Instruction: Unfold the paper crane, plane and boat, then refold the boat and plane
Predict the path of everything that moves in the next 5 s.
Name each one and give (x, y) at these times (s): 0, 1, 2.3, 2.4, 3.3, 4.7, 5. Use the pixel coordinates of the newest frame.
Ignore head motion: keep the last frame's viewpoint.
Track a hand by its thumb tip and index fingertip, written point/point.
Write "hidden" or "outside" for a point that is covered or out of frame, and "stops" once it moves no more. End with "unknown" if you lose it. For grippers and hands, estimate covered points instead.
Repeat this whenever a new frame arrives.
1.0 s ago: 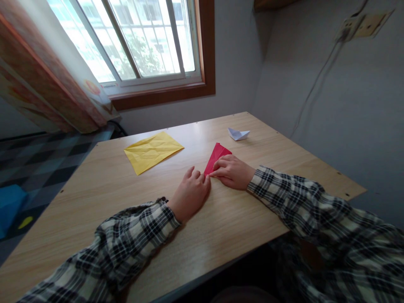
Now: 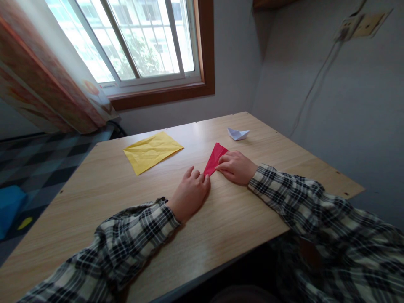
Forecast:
right hand: (219, 170)/(216, 171) (229, 159)/(231, 160) (222, 167)/(218, 166) (223, 166)/(219, 165) (223, 166)/(220, 165) (220, 170)/(215, 169) (220, 169)/(215, 169)

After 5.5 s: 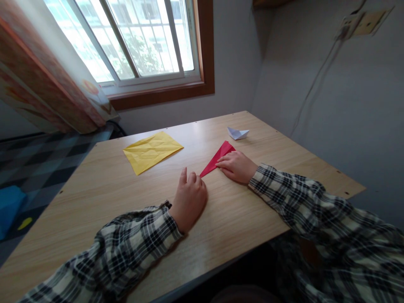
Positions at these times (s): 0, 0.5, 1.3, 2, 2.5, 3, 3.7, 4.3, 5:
red paper plane: (217, 157) (217, 157) (217, 158) (218, 159) (221, 160) (225, 164) (227, 165) stops
left hand: (202, 186)/(200, 185) (199, 189)/(196, 190) (203, 189)/(204, 177) (205, 187)/(208, 176) (210, 185)/(215, 180) (208, 182)/(215, 179) (206, 177)/(212, 173) stops
right hand: (220, 169)/(216, 168) (220, 168)/(216, 168) (221, 169)/(216, 168) (219, 170)/(217, 171) (219, 170)/(218, 167) (218, 172)/(213, 168) (219, 171)/(215, 169) (220, 170)/(216, 169) (229, 165)/(227, 163)

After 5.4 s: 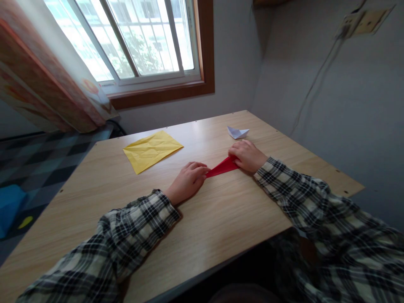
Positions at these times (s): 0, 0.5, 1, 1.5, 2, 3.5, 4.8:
red paper plane: (226, 165) (226, 164) (228, 164) (228, 163) (228, 161) (223, 156) (223, 155)
left hand: (204, 176)/(211, 173) (205, 175)/(210, 174) (205, 175)/(208, 177) (208, 176)/(209, 179) (209, 183)/(210, 181) (200, 190)/(198, 191) (210, 186)/(212, 175)
right hand: (235, 158)/(230, 158) (219, 168)/(218, 168) (218, 171)/(218, 171) (220, 176)/(222, 177) (221, 175)/(218, 176) (218, 179)/(211, 170) (215, 183)/(214, 165)

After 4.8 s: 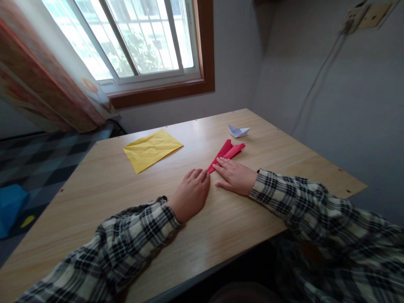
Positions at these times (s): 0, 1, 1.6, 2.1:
right hand: (214, 184)/(214, 165) (217, 174)/(222, 157) (224, 162)/(230, 151) (226, 156)/(233, 145)

